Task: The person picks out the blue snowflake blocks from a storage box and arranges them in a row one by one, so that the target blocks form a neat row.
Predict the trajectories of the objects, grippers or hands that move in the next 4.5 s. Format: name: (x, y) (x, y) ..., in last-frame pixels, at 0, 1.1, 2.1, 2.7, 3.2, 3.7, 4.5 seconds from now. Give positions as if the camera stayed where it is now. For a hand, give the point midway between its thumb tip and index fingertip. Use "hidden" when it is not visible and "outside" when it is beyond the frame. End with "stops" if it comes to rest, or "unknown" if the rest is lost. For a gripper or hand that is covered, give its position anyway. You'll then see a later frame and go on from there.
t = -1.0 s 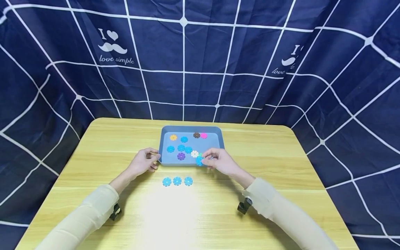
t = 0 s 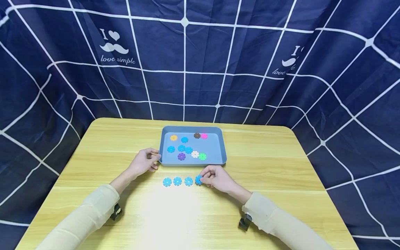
right hand: (206, 180) (205, 181) (205, 177) (202, 160) (198, 152) (197, 150) (194, 150)

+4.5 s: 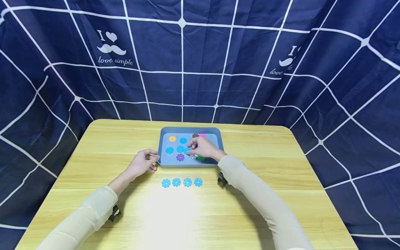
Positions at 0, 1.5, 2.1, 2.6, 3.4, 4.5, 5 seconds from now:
blue snowflake block: (186, 150) (191, 147) (196, 147) (201, 147) (210, 155) (210, 176) (208, 181)
right hand: (192, 151) (197, 147) (202, 146) (208, 146) (218, 154) (218, 177) (215, 181)

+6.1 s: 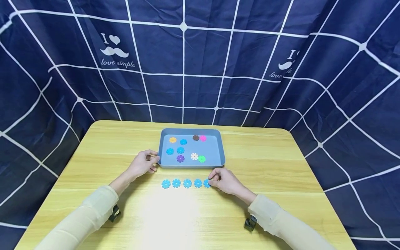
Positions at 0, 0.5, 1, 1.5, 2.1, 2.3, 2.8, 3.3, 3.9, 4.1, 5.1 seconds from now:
right hand: (215, 183) (213, 176) (207, 164) (198, 149) (191, 141) (190, 141) (188, 140) (187, 141) (187, 143) (188, 144) (194, 142)

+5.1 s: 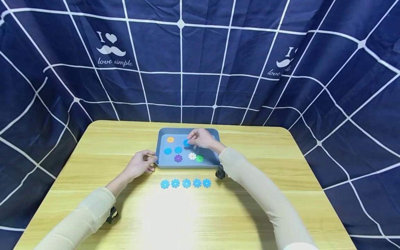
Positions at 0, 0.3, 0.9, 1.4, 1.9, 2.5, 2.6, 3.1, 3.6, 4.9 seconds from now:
blue snowflake block: (187, 143) (189, 143) (195, 145) (204, 152) (212, 161) (216, 173) (216, 176) (216, 180) stops
right hand: (193, 141) (196, 141) (203, 144) (212, 152) (220, 161) (224, 173) (224, 176) (224, 180) (223, 181) (215, 173)

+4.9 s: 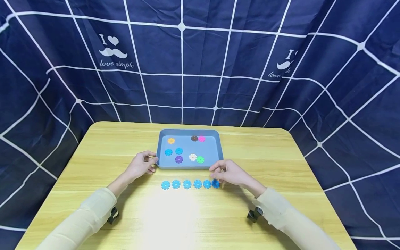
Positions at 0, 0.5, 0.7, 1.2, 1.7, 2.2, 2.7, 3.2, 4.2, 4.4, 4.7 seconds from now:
right hand: (216, 175) (204, 165) (200, 161) (192, 152) (188, 149) (186, 150) (183, 150) (183, 152) (185, 151) (188, 150) (192, 149)

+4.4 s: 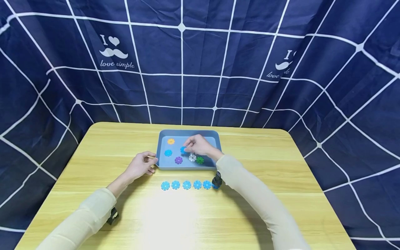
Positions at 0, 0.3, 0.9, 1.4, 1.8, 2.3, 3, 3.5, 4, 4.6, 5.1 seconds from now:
blue snowflake block: (184, 150) (188, 148) (198, 151) (211, 162) (220, 168) (224, 178) (225, 182) stops
right hand: (189, 149) (194, 148) (204, 151) (218, 162) (228, 169) (232, 179) (232, 183) (232, 183) (232, 181) (221, 169) (204, 160)

